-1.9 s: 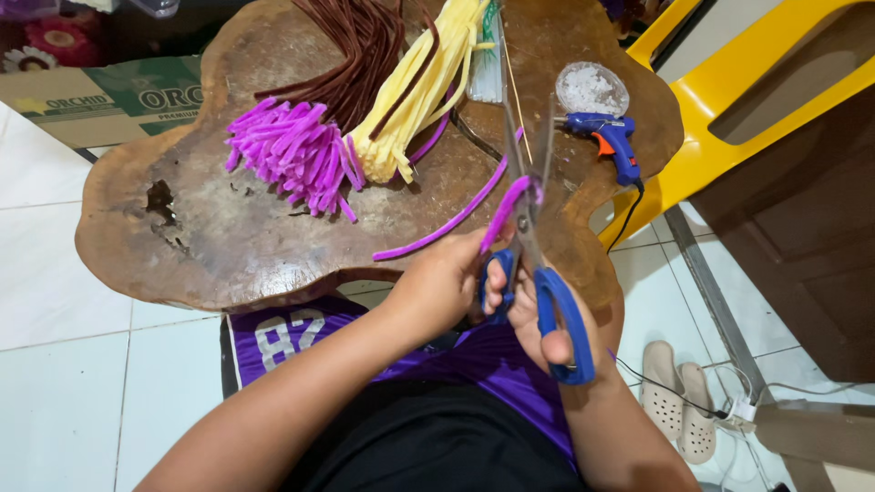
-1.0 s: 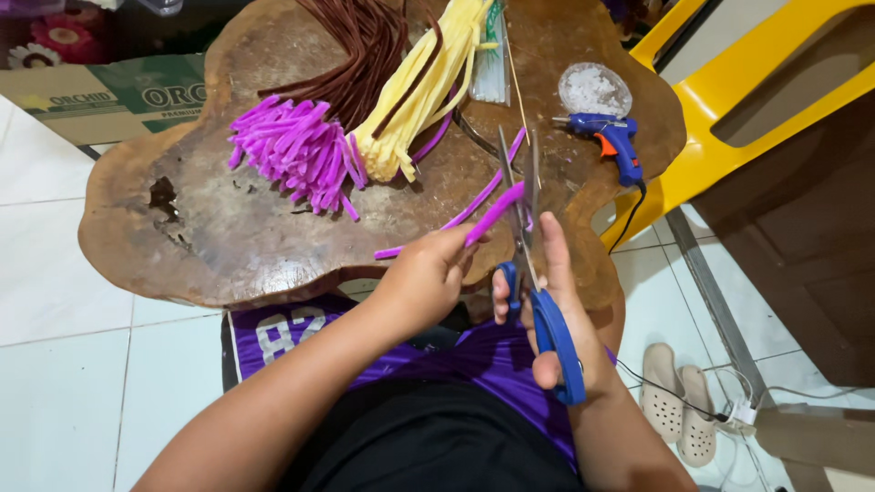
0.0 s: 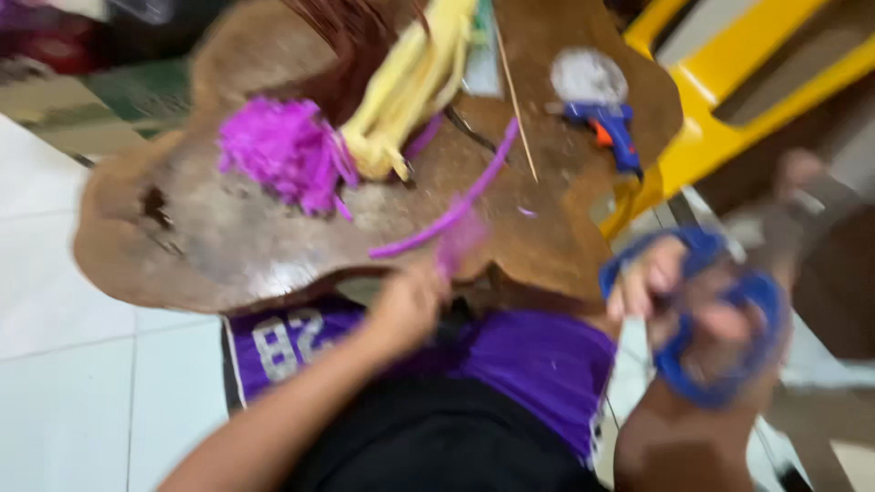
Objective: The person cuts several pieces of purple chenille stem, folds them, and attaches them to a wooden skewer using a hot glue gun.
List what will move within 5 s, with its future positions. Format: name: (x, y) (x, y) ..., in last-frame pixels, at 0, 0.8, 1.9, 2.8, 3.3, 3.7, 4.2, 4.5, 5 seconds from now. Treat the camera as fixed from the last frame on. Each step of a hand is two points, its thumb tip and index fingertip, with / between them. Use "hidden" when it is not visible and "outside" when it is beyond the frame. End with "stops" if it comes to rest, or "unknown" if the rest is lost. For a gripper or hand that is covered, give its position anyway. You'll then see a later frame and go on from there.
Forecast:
blue-handled scissors: (745, 246) (541, 210) (547, 201) (547, 201) (547, 201) (547, 201) (545, 198) (541, 203) (565, 199)
purple chenille stem: (458, 239) (500, 180) (522, 254) (515, 280) (506, 298) (578, 215) (480, 240) (477, 219) (432, 166)
left hand: (438, 275)/(445, 296) (466, 208)/(466, 206) (505, 282)/(519, 260) (503, 299)/(514, 291) (526, 266)/(512, 306) (482, 284)/(493, 330) (488, 250)/(502, 257) (476, 227)/(494, 225) (433, 175)/(450, 172)
right hand: (704, 315)/(801, 176) (534, 220)/(537, 193) (530, 258)/(514, 251) (529, 267)/(518, 259) (542, 248)/(532, 254) (627, 195)/(611, 195) (578, 230)/(581, 211) (554, 257)/(572, 212) (539, 269)/(561, 204)

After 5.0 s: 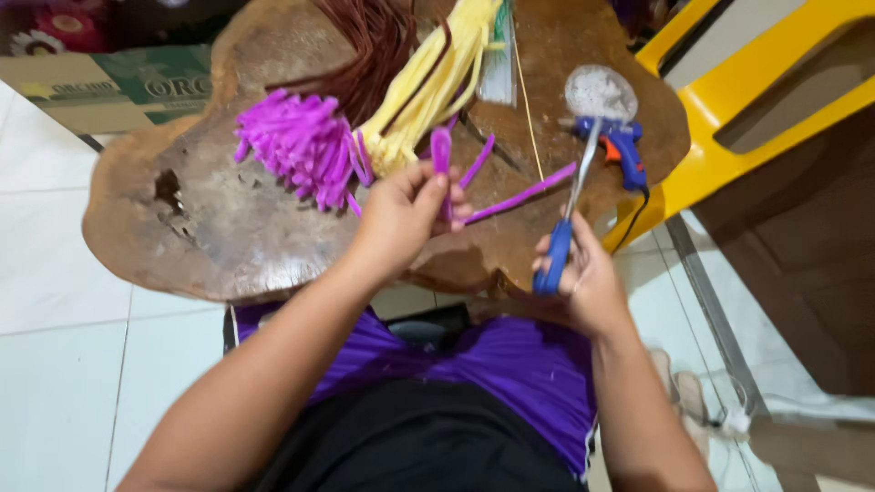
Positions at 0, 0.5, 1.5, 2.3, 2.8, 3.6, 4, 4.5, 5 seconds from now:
blue-handled scissors: (571, 205) (510, 278) (499, 277) (577, 246) (571, 228) (561, 232) (558, 230) (553, 235) (552, 224)
purple chenille stem: (442, 167) (471, 170) (483, 230) (322, 101) hidden hidden hidden hidden hidden
short purple chenille stem piece: (477, 161) (477, 161) (477, 161) (477, 161) (477, 161) (477, 161) (477, 161) (477, 161) (563, 205)
left hand: (443, 176)/(459, 174) (469, 197)/(481, 210) (462, 266)/(482, 245) (316, 133)/(326, 152) (336, 125)/(336, 106) (292, 63)/(294, 60) (339, 133)/(333, 98) (428, 182)/(429, 170) (501, 250)/(517, 219)
right hand: (542, 273)/(566, 210) (536, 364)/(492, 277) (537, 358)/(474, 277) (553, 293)/(578, 239) (558, 274)/(585, 232) (556, 270)/(574, 234) (554, 272)/(576, 233) (554, 274)/(570, 237) (576, 202)/(559, 190)

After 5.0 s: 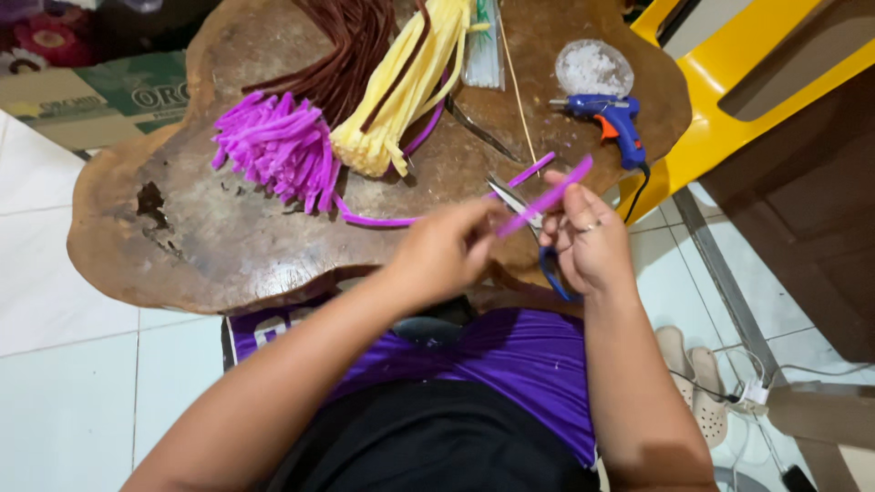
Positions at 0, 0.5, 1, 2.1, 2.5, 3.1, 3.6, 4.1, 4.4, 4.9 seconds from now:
blue-handled scissors: (535, 221) (535, 221) (535, 221) (535, 221) (535, 221) (530, 217) (541, 266) (473, 306) (481, 313) (490, 311)
short purple chenille stem piece: (547, 197) (539, 241) (529, 245) (516, 249) (482, 262) (442, 203) (428, 177) (467, 209) (476, 243) (484, 261)
left hand: (493, 243)/(508, 209) (525, 281)/(551, 273) (513, 263)/(525, 256) (456, 236)/(474, 236) (501, 263)/(518, 280) (455, 207)/(473, 208) (437, 190)/(455, 192) (461, 233)/(480, 231) (450, 276)/(481, 271) (466, 291)/(470, 298)
right hand: (570, 187)/(552, 176) (566, 205)/(532, 204) (528, 246)/(522, 222) (550, 243)/(541, 265) (530, 330)/(539, 308) (557, 272)/(571, 231) (550, 351)/(540, 254) (545, 421)/(483, 281) (486, 351)/(476, 291) (500, 299)/(472, 302)

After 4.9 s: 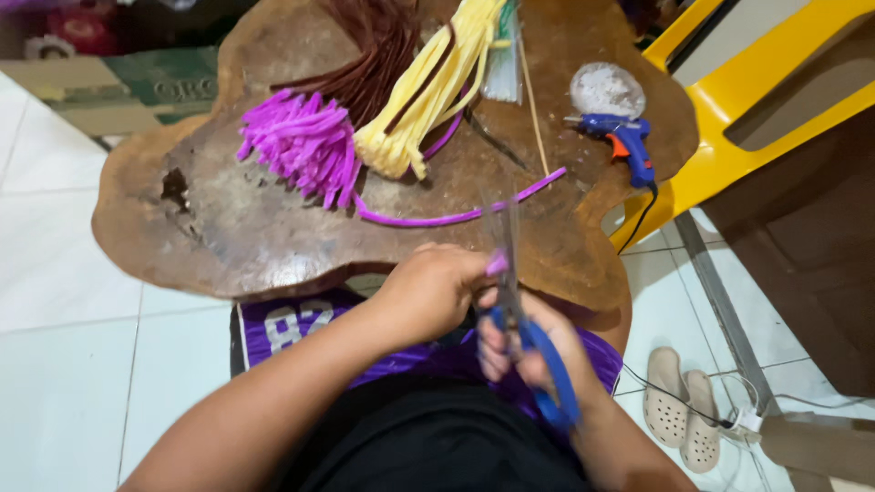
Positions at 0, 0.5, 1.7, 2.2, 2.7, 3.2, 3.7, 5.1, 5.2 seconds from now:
blue-handled scissors: (510, 301) (580, 264) (575, 203) stops
short purple chenille stem piece: (496, 262) (311, 93) hidden hidden hidden hidden hidden hidden hidden
purple chenille stem: (462, 217) (462, 217) (513, 192) (552, 257) (558, 276) (551, 257) (554, 271) (537, 268) (531, 274)
left hand: (476, 292)/(480, 299) (295, 116)/(286, 107) (471, 212)/(463, 205) (532, 312)/(544, 315) (510, 280)/(526, 268) (513, 286)/(522, 272) (503, 303)/(509, 302) (525, 293)/(522, 325) (521, 292)/(520, 328)
right hand: (509, 302)/(481, 303) (558, 308)/(570, 248) (585, 196)/(570, 206) (593, 196)/(564, 206) (581, 243)/(552, 230) (567, 254)/(546, 228) (572, 254)/(546, 240) (526, 269)/(503, 268) (523, 282)/(496, 266)

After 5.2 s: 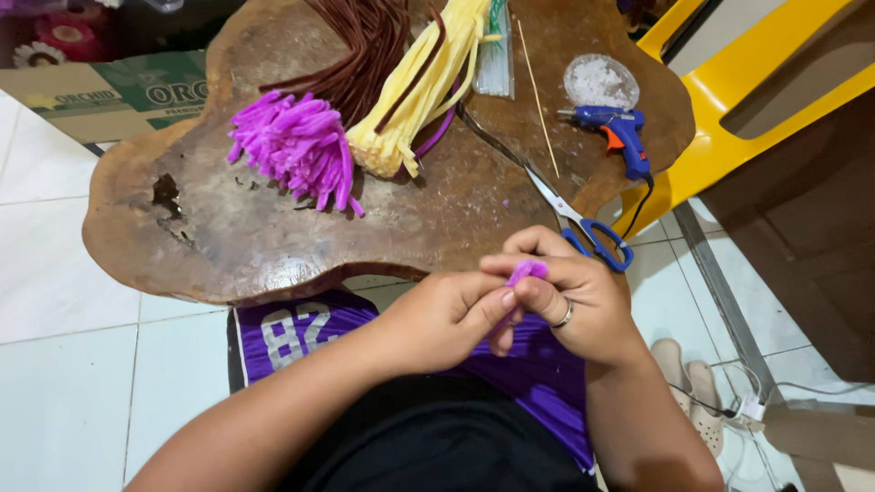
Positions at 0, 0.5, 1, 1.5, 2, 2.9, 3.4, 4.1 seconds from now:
blue-handled scissors: (563, 208) (563, 208) (563, 208) (563, 208) (563, 208) (519, 250) (506, 270) (733, 216)
purple chenille stem: (524, 275) (498, 315) (502, 326) (590, 235) (443, 196) (483, 207) (491, 243) (475, 253)
left hand: (516, 292)/(515, 328) (508, 290)/(519, 331) (540, 278)/(539, 321) (500, 282)/(545, 304) (457, 202)/(477, 210) (467, 241)/(484, 209) (476, 275)/(493, 240) (452, 281)/(459, 259)
right hand: (517, 281)/(490, 266) (557, 229)/(515, 253) (545, 237)/(518, 267) (711, 255)/(626, 254) (580, 257)/(591, 224) (563, 371)/(497, 257) (528, 340)/(483, 291) (692, 317)/(668, 220)

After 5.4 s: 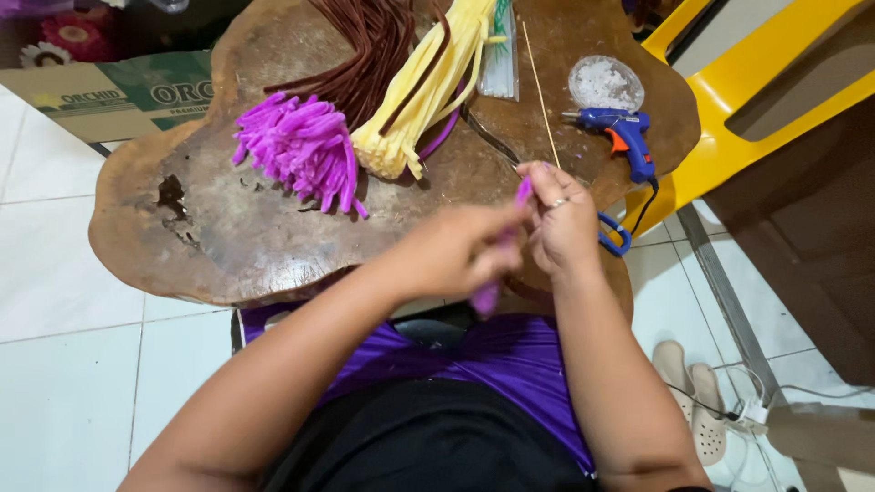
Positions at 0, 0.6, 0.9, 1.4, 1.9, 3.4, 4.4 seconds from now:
purple chenille stem: (506, 243) (508, 230) (511, 247) (494, 265) (514, 241) (514, 292) (514, 305)
left hand: (520, 262)/(533, 217) (502, 239)/(522, 220) (501, 252)/(523, 227) (490, 266)/(525, 243) (511, 265)/(525, 245) (532, 260)/(535, 292) (494, 244)/(522, 286)
right hand: (539, 168)/(526, 167) (541, 212)/(527, 202) (535, 235)/(522, 220) (499, 263)/(491, 253) (528, 226)/(512, 225) (530, 247)/(506, 252) (523, 338)/(506, 319)

